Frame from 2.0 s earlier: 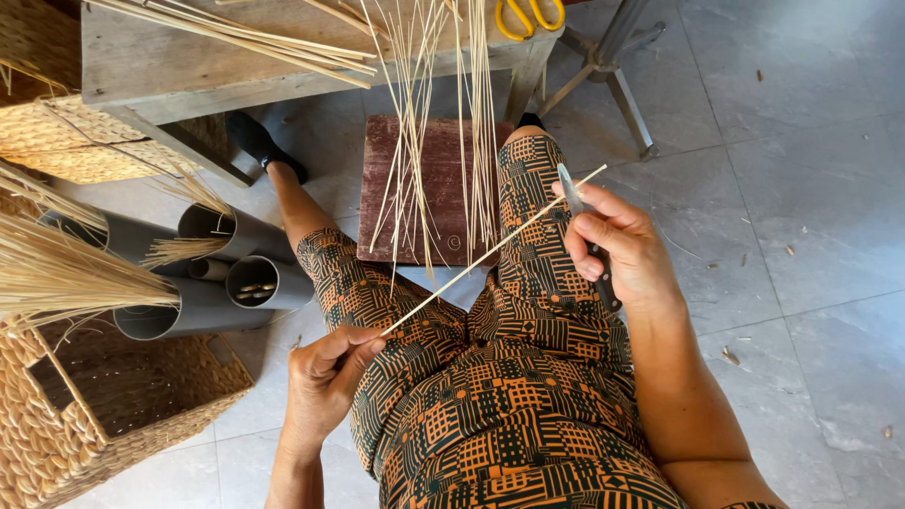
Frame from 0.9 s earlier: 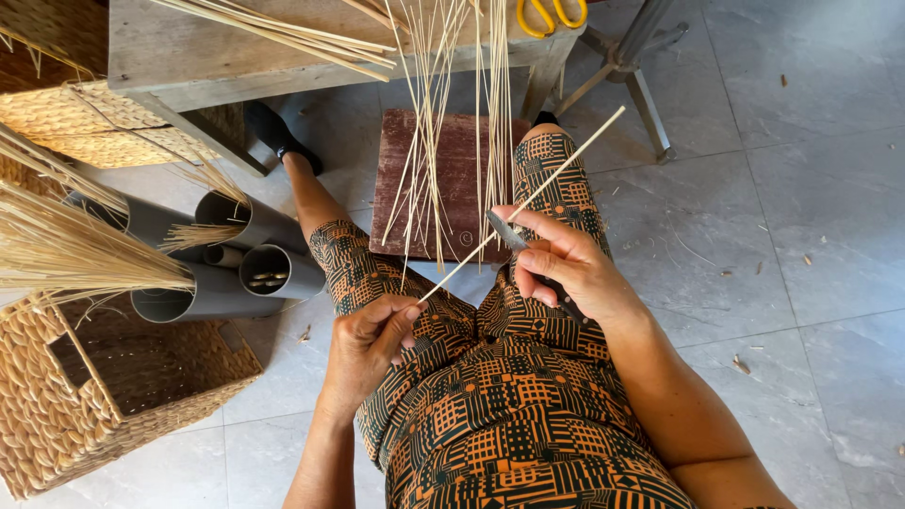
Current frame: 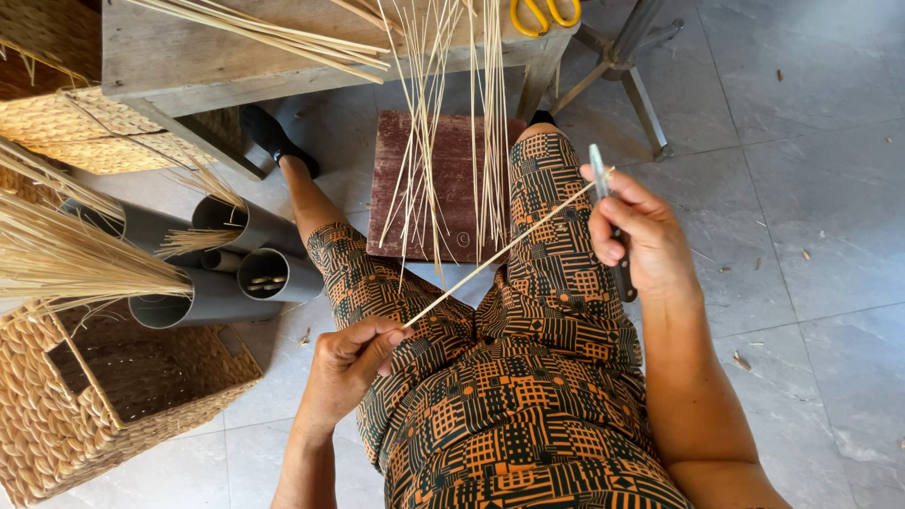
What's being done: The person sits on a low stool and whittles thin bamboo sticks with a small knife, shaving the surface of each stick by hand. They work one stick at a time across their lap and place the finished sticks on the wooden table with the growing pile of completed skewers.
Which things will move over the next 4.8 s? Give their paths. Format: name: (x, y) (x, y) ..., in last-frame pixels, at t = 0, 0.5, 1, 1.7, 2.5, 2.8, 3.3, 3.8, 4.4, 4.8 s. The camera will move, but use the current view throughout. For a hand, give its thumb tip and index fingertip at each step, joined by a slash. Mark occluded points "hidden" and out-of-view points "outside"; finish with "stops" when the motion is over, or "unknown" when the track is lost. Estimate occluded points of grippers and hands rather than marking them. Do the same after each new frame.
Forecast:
small black-handled knife: (612, 223) (633, 222) (525, 277) (586, 241) (652, 213) (652, 217) (613, 194) (534, 163) (525, 169) (516, 173)
thin bamboo stick: (498, 254) (461, 209) (541, 207) (516, 240) (424, 216) (437, 215) (430, 169) (472, 143) (475, 126) (475, 126)
left hand: (401, 337)/(409, 333) (387, 315)/(398, 310) (441, 307)/(451, 307) (414, 329)/(424, 328) (362, 320)/(375, 315) (373, 316)/(387, 313) (420, 236)/(428, 229) (477, 176)/(474, 160) (445, 161)/(444, 157) (422, 171)/(412, 173)
right hand: (609, 203)/(590, 172) (633, 201)/(622, 150) (515, 271)/(488, 242) (582, 216)/(559, 190) (644, 188)/(672, 169) (649, 188)/(677, 154) (613, 164)/(615, 136) (530, 140)/(521, 125) (522, 149)/(512, 134) (509, 155)/(499, 143)

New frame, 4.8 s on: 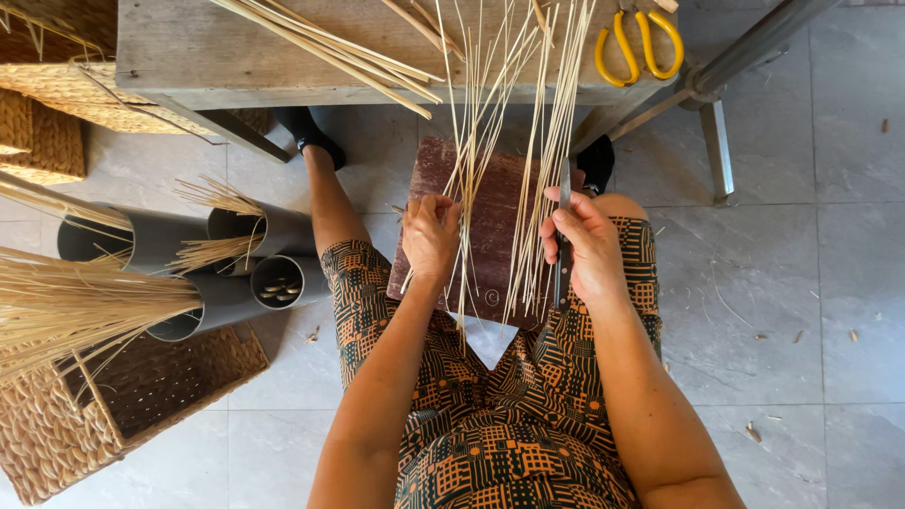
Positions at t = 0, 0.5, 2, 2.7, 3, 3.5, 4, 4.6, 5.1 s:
small black-handled knife: (563, 233) (562, 235) (610, 331) (534, 362) (473, 348) (478, 311) (464, 326) (502, 248) (482, 268)
thin bamboo stick: hidden hidden (509, 326) (378, 236) (360, 238) (178, 319) (258, 249) (327, 232) (356, 245)
thin bamboo stick: hidden hidden hidden (440, 291) (442, 266) (471, 228) (464, 244) (492, 203) (463, 185)
left hand: (459, 203)/(447, 202) (459, 200)/(455, 203) (446, 362)/(454, 355) (383, 294)/(397, 286) (379, 308)/(393, 298) (289, 425)/(305, 416) (314, 380)/(334, 368) (346, 350)/(361, 343) (361, 342)/(376, 336)
right hand: (559, 213)/(549, 194) (560, 210)/(548, 195) (606, 310)/(581, 276) (509, 335)/(487, 301) (438, 355)/(424, 328) (455, 313)/(444, 302) (438, 335)/(433, 323) (484, 235)/(490, 197) (457, 245)/(467, 206)

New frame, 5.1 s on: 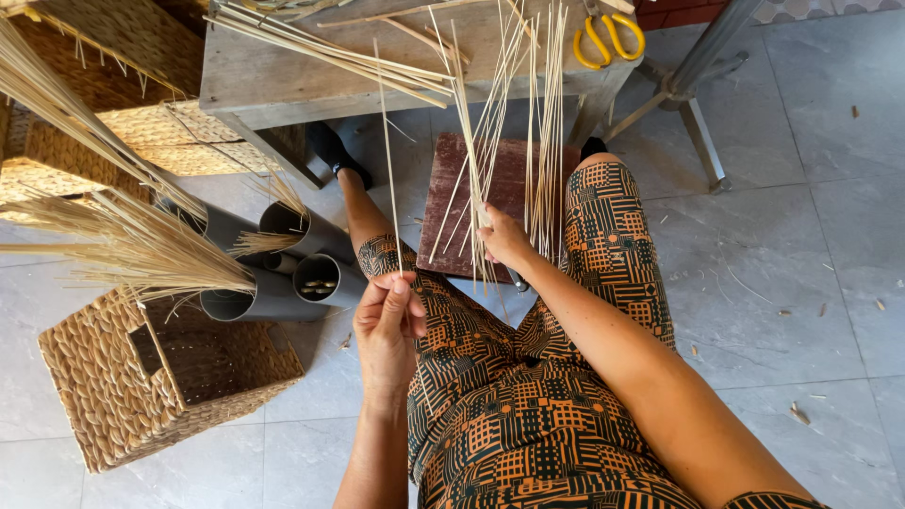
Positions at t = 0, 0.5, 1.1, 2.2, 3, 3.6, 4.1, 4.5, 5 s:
small black-handled knife: (499, 246) (549, 245) (542, 286) (647, 243) (560, 290) (694, 233) (548, 339) (569, 293) (590, 284)
thin bamboo stick: (392, 195) (468, 170) (543, 233) (526, 279) (528, 250) (483, 229) (422, 229) (479, 249) (552, 237)
left hand: (398, 283)/(410, 279) (436, 259)/(452, 257) (468, 306)/(479, 307) (438, 345)/(447, 348) (460, 317)/(469, 321) (423, 311)/(435, 312) (441, 239)/(446, 231) (516, 276)/(525, 257) (486, 291)/(488, 280)
right hand: (475, 225)/(481, 193) (533, 226)/(506, 206) (522, 271)/(491, 260) (640, 217)/(615, 209) (542, 274)/(518, 249) (699, 198)/(682, 166) (524, 318)/(491, 278) (557, 264)/(534, 226) (574, 259)/(551, 220)

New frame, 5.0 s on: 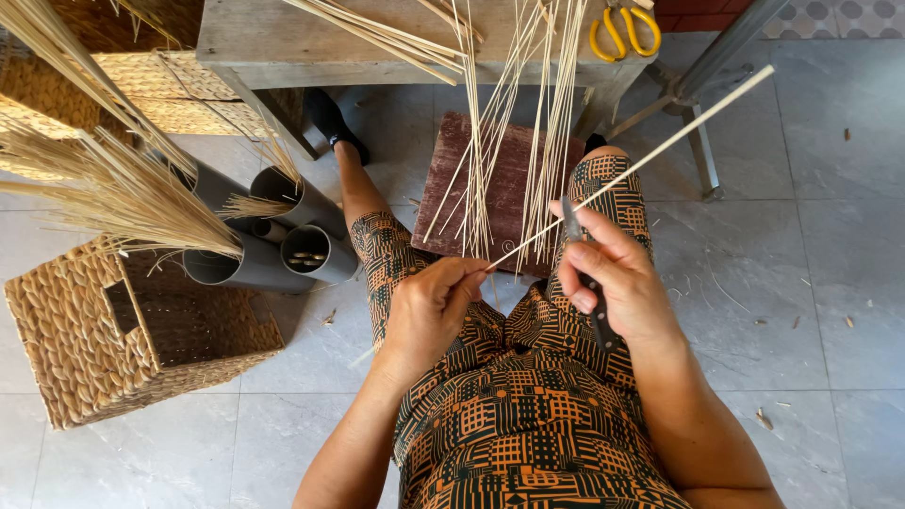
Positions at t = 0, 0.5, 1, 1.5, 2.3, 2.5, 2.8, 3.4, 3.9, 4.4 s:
small black-handled knife: (587, 274) (547, 303) (565, 293) (617, 265) (727, 234) (644, 272) (548, 299) (604, 271) (712, 232) (582, 297)
thin bamboo stick: (554, 223) (554, 232) (553, 243) (534, 266) (491, 247) (528, 232) (564, 232) (538, 260) (515, 270) (534, 231)
left hand: (484, 272)/(486, 262) (480, 290)/(485, 283) (472, 301)/(476, 296) (445, 317)/(451, 312) (416, 311)/(426, 305) (447, 302)/(458, 299) (477, 302)/(487, 298) (455, 318)/(460, 313) (421, 329)/(429, 322) (455, 310)/(467, 306)
right hand: (574, 248)/(554, 208) (526, 279)/(499, 258) (546, 267)/(518, 251) (610, 238)/(584, 226) (746, 195)/(730, 153) (636, 246)/(607, 203) (526, 283)/(503, 260) (589, 243)/(564, 226) (724, 194)/(712, 168) (572, 279)/(549, 210)

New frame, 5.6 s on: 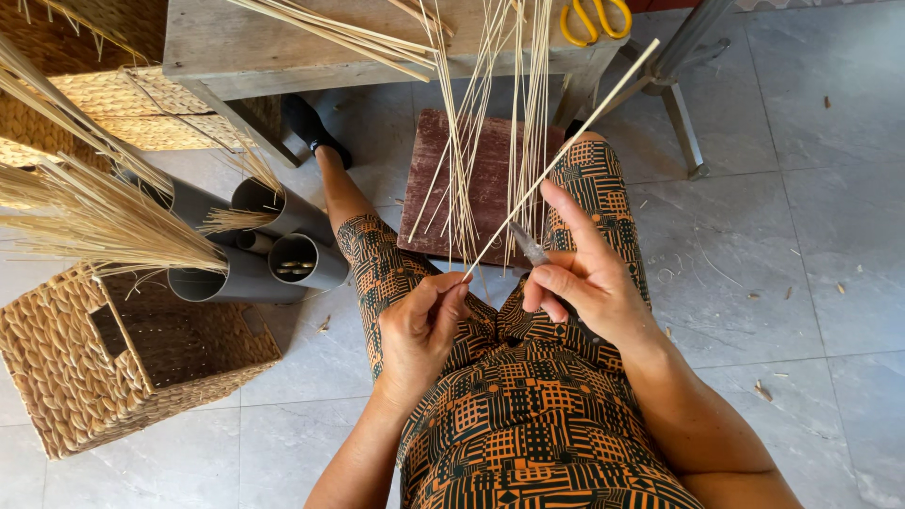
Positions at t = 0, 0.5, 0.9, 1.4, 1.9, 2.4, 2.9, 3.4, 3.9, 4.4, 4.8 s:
small black-handled knife: (559, 281) (554, 283) (550, 286) (574, 355) (552, 286) (566, 285) (579, 279) (597, 268) (641, 246) (621, 264) (550, 275)
thin bamboo stick: (519, 208) (529, 213) (509, 209) (498, 196) (548, 228) (539, 247) (517, 272) (510, 280) (491, 298) (481, 258) (488, 270)
left hand: (462, 287)/(462, 281) (468, 288)/(466, 278) (468, 285)/(469, 273) (464, 276)/(472, 268) (483, 294)/(488, 291) (481, 301)/(487, 304) (472, 310)/(478, 313) (466, 316)/(471, 317) (451, 324)/(456, 328) (438, 302)/(448, 307) (450, 308)/(460, 313)
right hand: (539, 271)/(549, 188) (541, 262)/(531, 204) (535, 266)/(522, 218) (560, 366)/(521, 359) (537, 269)/(509, 239) (552, 258)/(521, 243) (568, 251)/(537, 239) (587, 240)/(559, 224) (640, 216)/(612, 199) (609, 241)/(579, 200) (533, 257)/(510, 239)

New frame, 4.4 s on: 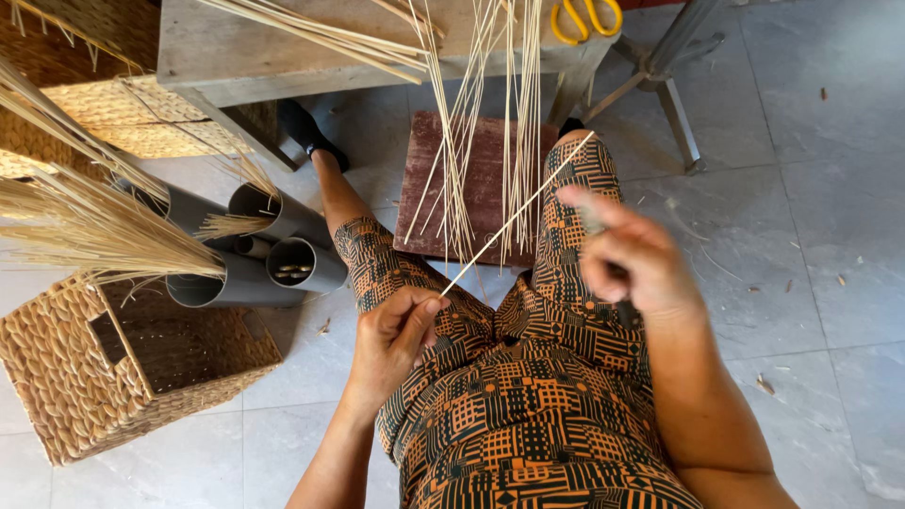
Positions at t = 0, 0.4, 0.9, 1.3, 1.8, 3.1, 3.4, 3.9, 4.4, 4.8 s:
small black-handled knife: (615, 262) (545, 274) (562, 263) (637, 224) (548, 283) (668, 212) (578, 277) (557, 269) (545, 318) (539, 288)
thin bamboo stick: (475, 259) (483, 271) (465, 298) (465, 262) (486, 277) (469, 294) (491, 284) (441, 254) (408, 198) (509, 223)
left hand: (433, 303)/(444, 308) (445, 309)/(456, 314) (440, 320)/(451, 326) (427, 309)/(440, 320) (462, 302)/(475, 308) (453, 311)/(464, 315) (482, 293)/(487, 290) (517, 287)/(514, 258) (445, 210)/(463, 192) (494, 259)/(509, 249)
right hand: (603, 239)/(572, 198) (528, 257)/(504, 238) (547, 240)/(522, 225) (638, 189)/(617, 156) (533, 262)/(504, 242) (675, 170)/(660, 139) (567, 253)/(537, 231) (556, 232)/(534, 216) (531, 292)/(497, 296) (523, 269)/(498, 224)

